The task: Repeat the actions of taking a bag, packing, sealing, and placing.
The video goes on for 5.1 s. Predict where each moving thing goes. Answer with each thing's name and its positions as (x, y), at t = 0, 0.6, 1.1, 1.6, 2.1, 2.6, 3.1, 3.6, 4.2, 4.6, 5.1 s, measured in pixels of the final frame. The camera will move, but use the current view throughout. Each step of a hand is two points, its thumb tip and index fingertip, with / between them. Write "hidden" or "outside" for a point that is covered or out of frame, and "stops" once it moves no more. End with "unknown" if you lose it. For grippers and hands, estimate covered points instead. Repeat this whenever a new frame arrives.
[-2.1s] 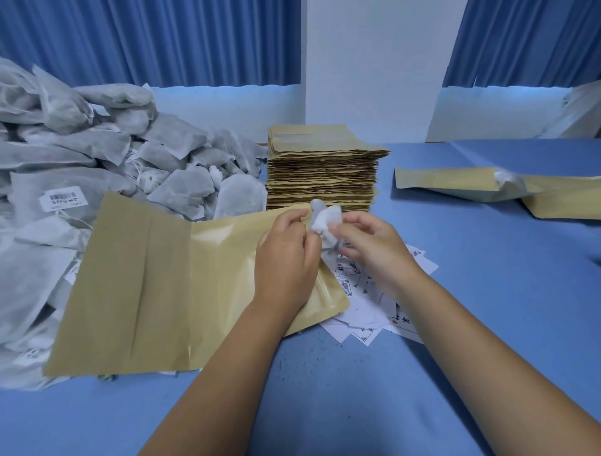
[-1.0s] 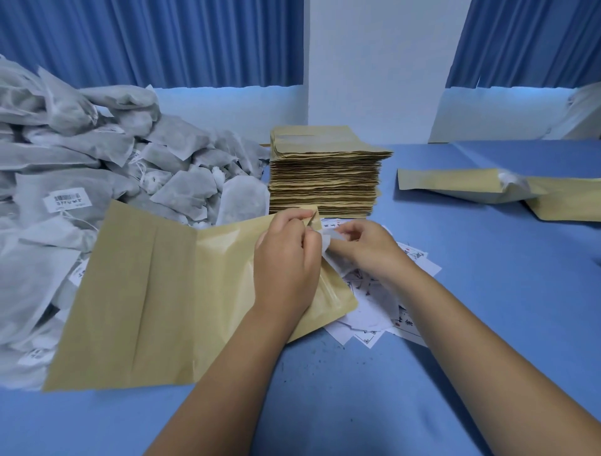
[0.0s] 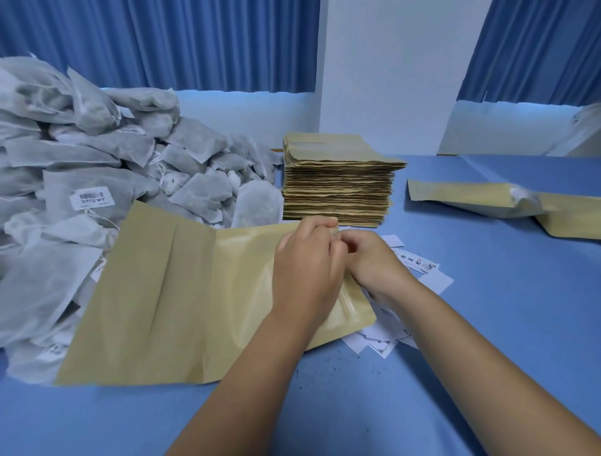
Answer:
kraft paper pouch with window: (214, 296) (208, 306) (197, 306) (200, 306) (225, 302) (233, 301) (207, 300) (207, 303) (240, 303) (241, 301) (232, 301)
white mesh sachet: (257, 204) (257, 204) (257, 204) (317, 189) hidden hidden hidden hidden hidden hidden hidden
printed white paper label: hidden hidden hidden hidden hidden hidden (385, 265) (394, 274) hidden hidden hidden
left hand: (329, 235)/(336, 254) (317, 233)/(319, 241) (324, 278)/(319, 279) (319, 239)/(318, 249) (336, 236)/(341, 249) (349, 242)/(349, 262) (336, 256)/(329, 272) (334, 250)/(332, 265) (369, 255)/(368, 272) (366, 251)/(368, 268) (349, 232)/(353, 253)
right hand: (331, 255)/(324, 259) (336, 219)/(321, 223) (277, 222)/(258, 220) (331, 197)/(334, 189) (328, 246)/(328, 249) (346, 255)/(341, 269) (360, 272)/(365, 248) (387, 238)/(394, 256) (348, 252)/(342, 258) unknown

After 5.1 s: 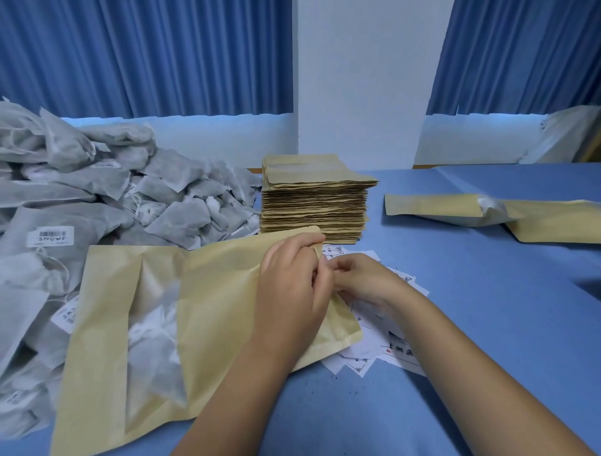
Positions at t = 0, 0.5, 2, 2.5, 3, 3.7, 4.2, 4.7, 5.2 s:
kraft paper pouch with window: (202, 331) (202, 316) (280, 201) (287, 202) (289, 207) (305, 210) (319, 208) (326, 209) (327, 213)
left hand: (317, 254)/(321, 274) (346, 264)/(343, 273) (249, 261)/(253, 209) (310, 240)/(318, 264) (307, 244)/(315, 280) (277, 236)/(282, 252) (283, 242)/(290, 255) (278, 241)/(287, 256) (294, 242)/(292, 267)
right hand: (310, 279)/(316, 282) (314, 260)/(306, 253) (335, 232)/(338, 248) (308, 243)/(317, 276) (309, 256)/(312, 281) (311, 252)/(314, 278) (329, 247)/(346, 262) (324, 246)/(339, 269) (306, 243)/(312, 281)

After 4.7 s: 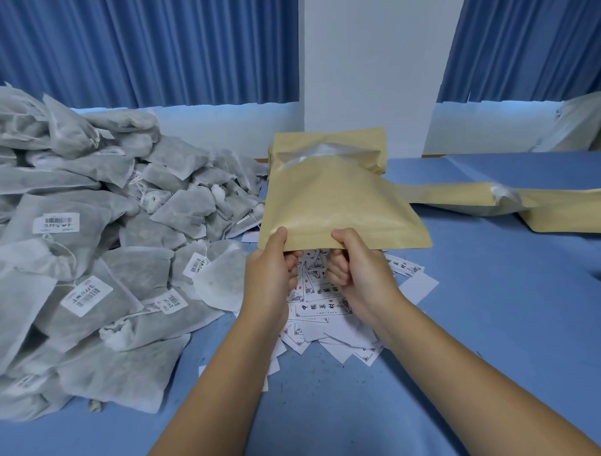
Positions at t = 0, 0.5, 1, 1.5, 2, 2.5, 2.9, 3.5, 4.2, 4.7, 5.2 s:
kraft paper pouch with window: (333, 196) (335, 200) (312, 198) (324, 196) hidden hidden hidden hidden hidden hidden hidden
kraft paper pouch with window: hidden hidden hidden hidden (315, 153) (309, 151) (311, 164) (288, 208) (309, 205) (281, 210) (272, 211)
left hand: (284, 229)/(294, 244) (300, 230)/(298, 255) (297, 230)/(295, 247) (290, 235)/(295, 254) (313, 248)/(319, 265) (286, 238)/(292, 249) (277, 230)/(288, 242) (237, 241)/(235, 238) (294, 236)/(289, 235) (348, 244)/(344, 221) (330, 241)/(332, 224)
right hand: (331, 234)/(346, 257) (312, 231)/(319, 269) (332, 225)/(334, 256) (328, 236)/(329, 249) (351, 221)/(350, 210) (311, 186)/(313, 158) (328, 187)/(320, 180) (375, 224)/(373, 225) (370, 242)/(375, 235) (326, 259)/(323, 218) (320, 269)/(331, 211)

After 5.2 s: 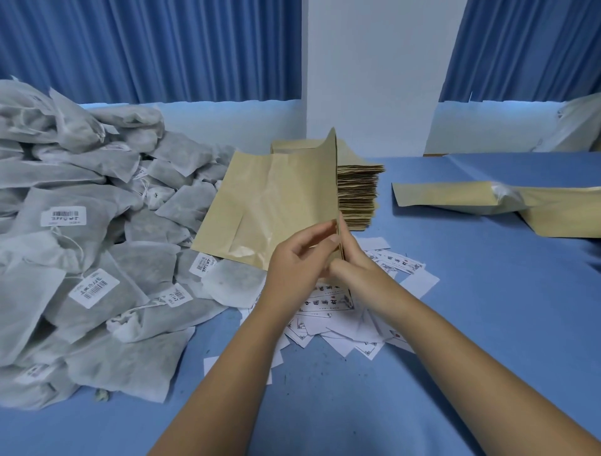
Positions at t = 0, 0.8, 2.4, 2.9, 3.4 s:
kraft paper pouch with window: (277, 207) (267, 208) hidden hidden (281, 170)
white mesh sachet: (234, 283) (234, 283) (234, 283) (219, 271) (309, 212)
left hand: (333, 238)/(336, 220) (322, 249)/(325, 262) unknown
right hand: (323, 264)/(334, 208) (327, 255)/(325, 226) (232, 262)/(237, 258) (227, 251)/(233, 259) (322, 193)/(310, 191)

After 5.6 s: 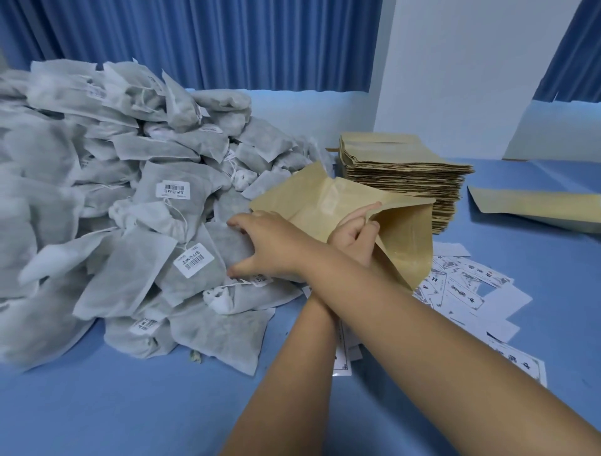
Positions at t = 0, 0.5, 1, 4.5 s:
white mesh sachet: (231, 244) (290, 204) (400, 222) hidden
large white mesh sachet: (176, 194) (176, 194) (176, 194) (416, 180)
right hand: (228, 270)/(230, 225) (300, 217)/(305, 177) (434, 230)/(420, 202) (420, 174)/(413, 181)

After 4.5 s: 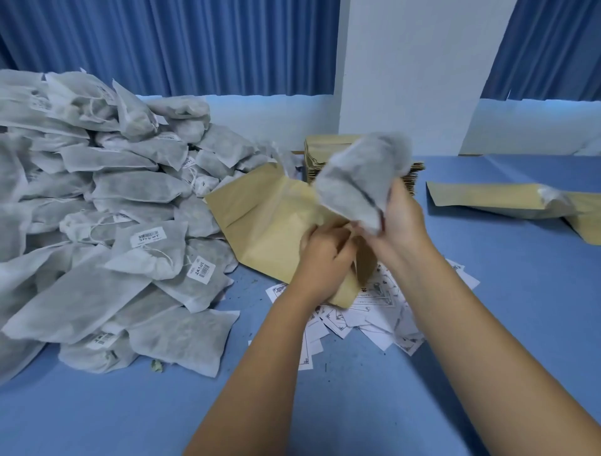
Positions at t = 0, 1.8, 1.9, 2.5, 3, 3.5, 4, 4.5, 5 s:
kraft paper pouch with window: (280, 226) (283, 224) (282, 227) hidden hidden (284, 224) (293, 229) (303, 232) (305, 235)
white mesh sachet: (199, 275) (199, 275) (199, 275) (195, 270) (210, 244) (377, 257) hidden hidden hidden
right hand: (367, 173)/(360, 180) (375, 225)/(359, 226) (377, 217)/(360, 220) (198, 291)/(210, 269) (223, 240)/(233, 227) (385, 235)/(394, 250) (345, 250)/(338, 242) (372, 251)/(362, 257) (390, 270)/(396, 260)

